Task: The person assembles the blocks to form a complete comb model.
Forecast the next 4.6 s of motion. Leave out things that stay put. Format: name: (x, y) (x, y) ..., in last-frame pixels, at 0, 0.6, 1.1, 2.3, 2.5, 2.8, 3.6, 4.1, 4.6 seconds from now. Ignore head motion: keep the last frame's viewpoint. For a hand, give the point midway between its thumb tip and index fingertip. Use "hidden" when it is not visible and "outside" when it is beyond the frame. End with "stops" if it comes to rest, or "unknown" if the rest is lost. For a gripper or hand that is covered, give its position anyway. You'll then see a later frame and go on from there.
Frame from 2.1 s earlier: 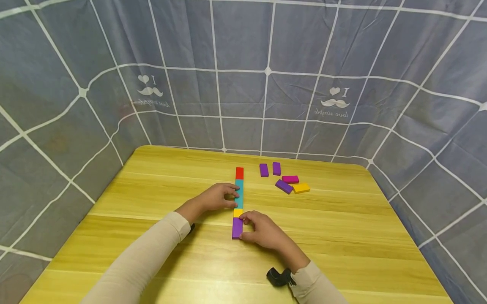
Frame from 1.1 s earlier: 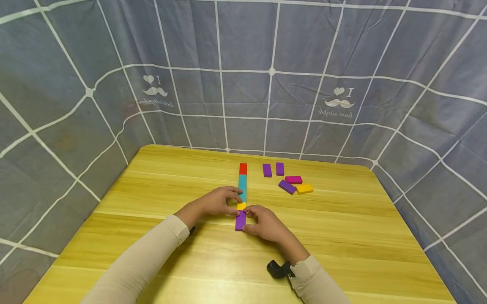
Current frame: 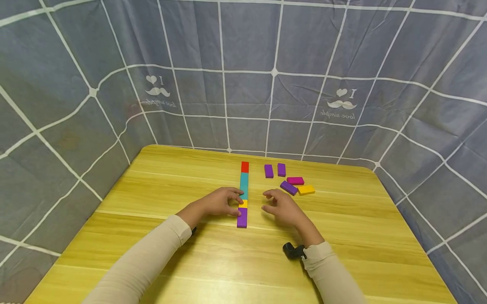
dark purple block: (289, 187) (289, 187) (285, 190) (279, 196) (278, 196) (275, 198) (266, 209) (257, 217) (249, 227)
right hand: (260, 202) (286, 191) (284, 192) (276, 196) (275, 196) (272, 199) (263, 211) (253, 219) (244, 229)

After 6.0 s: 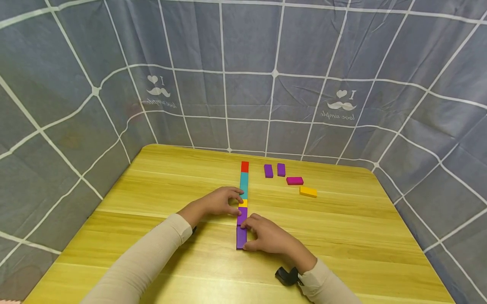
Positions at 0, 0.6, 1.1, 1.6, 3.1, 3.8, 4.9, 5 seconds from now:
right hand: (240, 240) (240, 239) (240, 238) (241, 237) (269, 170) stops

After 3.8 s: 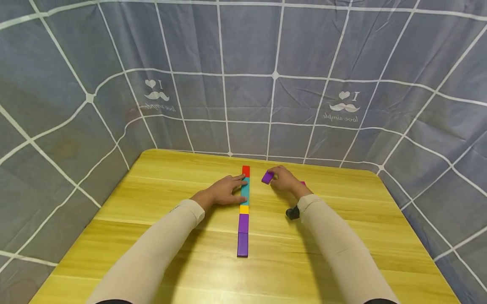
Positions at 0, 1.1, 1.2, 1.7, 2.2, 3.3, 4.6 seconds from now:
purple block: (268, 177) (264, 179) (264, 178) (260, 175) stops
right hand: (269, 177) (268, 178) (268, 177) (264, 175) (263, 174) (261, 173) (282, 173)

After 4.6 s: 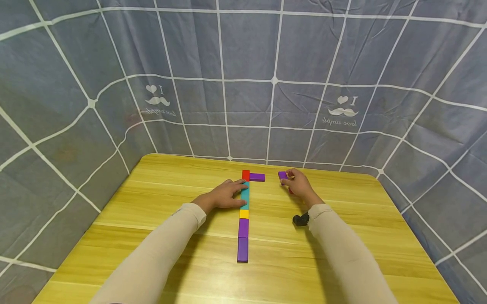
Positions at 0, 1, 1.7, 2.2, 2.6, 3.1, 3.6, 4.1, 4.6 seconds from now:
purple block: (283, 177) (281, 179) (281, 180) (273, 178) (266, 184) (261, 188) (260, 187) stops
right hand: (282, 177) (279, 181) (281, 181) (273, 180) (266, 185) (261, 187) stops

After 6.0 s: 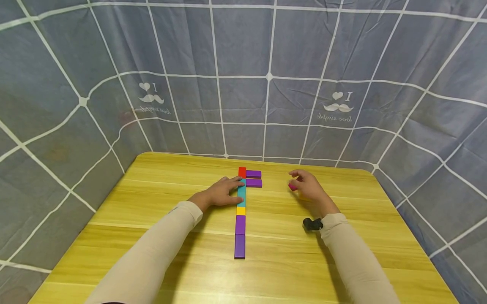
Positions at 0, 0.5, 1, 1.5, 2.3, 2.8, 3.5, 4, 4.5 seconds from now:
magenta block: (293, 186) (297, 185) (296, 185) (296, 186) (295, 184) (285, 180) (265, 188) (259, 192) (257, 192)
right hand: (288, 178) (297, 182) (296, 184) (294, 186) (295, 184) (285, 181) (263, 189) (257, 193) (257, 193)

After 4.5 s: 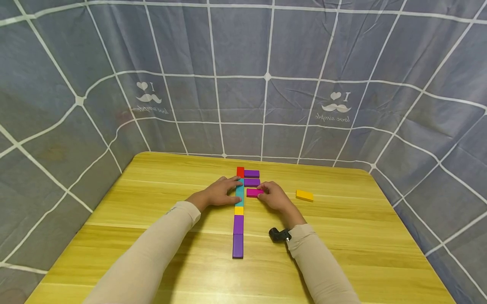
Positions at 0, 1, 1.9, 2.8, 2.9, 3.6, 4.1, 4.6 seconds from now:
yellow block: (304, 195) (304, 195) hidden (304, 196) (304, 196) (305, 197) (302, 197) (290, 190)
right hand: (255, 193) (253, 193) (279, 186) (306, 195) (306, 195) (306, 198) (303, 197) (290, 191)

